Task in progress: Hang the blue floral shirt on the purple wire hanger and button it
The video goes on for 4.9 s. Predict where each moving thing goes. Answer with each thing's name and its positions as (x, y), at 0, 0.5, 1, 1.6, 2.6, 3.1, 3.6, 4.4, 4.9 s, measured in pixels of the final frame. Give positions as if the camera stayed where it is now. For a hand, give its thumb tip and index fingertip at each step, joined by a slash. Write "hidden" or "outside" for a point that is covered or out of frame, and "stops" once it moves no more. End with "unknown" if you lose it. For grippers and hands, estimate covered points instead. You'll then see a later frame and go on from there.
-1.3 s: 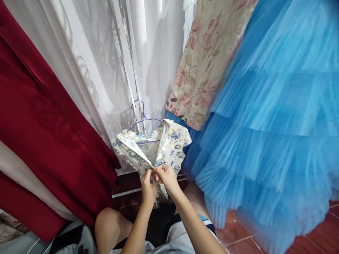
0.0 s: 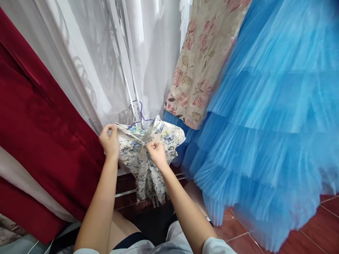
blue floral shirt: (148, 157) (161, 161) (160, 183) (161, 188) (150, 160) (155, 162) (149, 164) (143, 194) (136, 163)
right hand: (147, 146)/(149, 149) (173, 151)/(172, 155) unknown

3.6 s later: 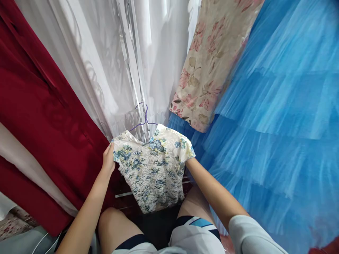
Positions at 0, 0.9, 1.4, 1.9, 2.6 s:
blue floral shirt: (153, 166) (147, 196) (140, 165) (141, 172) (145, 162)
right hand: (173, 133)/(169, 135) (182, 250)/(158, 207) (179, 210)/(168, 207) (162, 184)/(160, 182) (156, 182)/(160, 186)

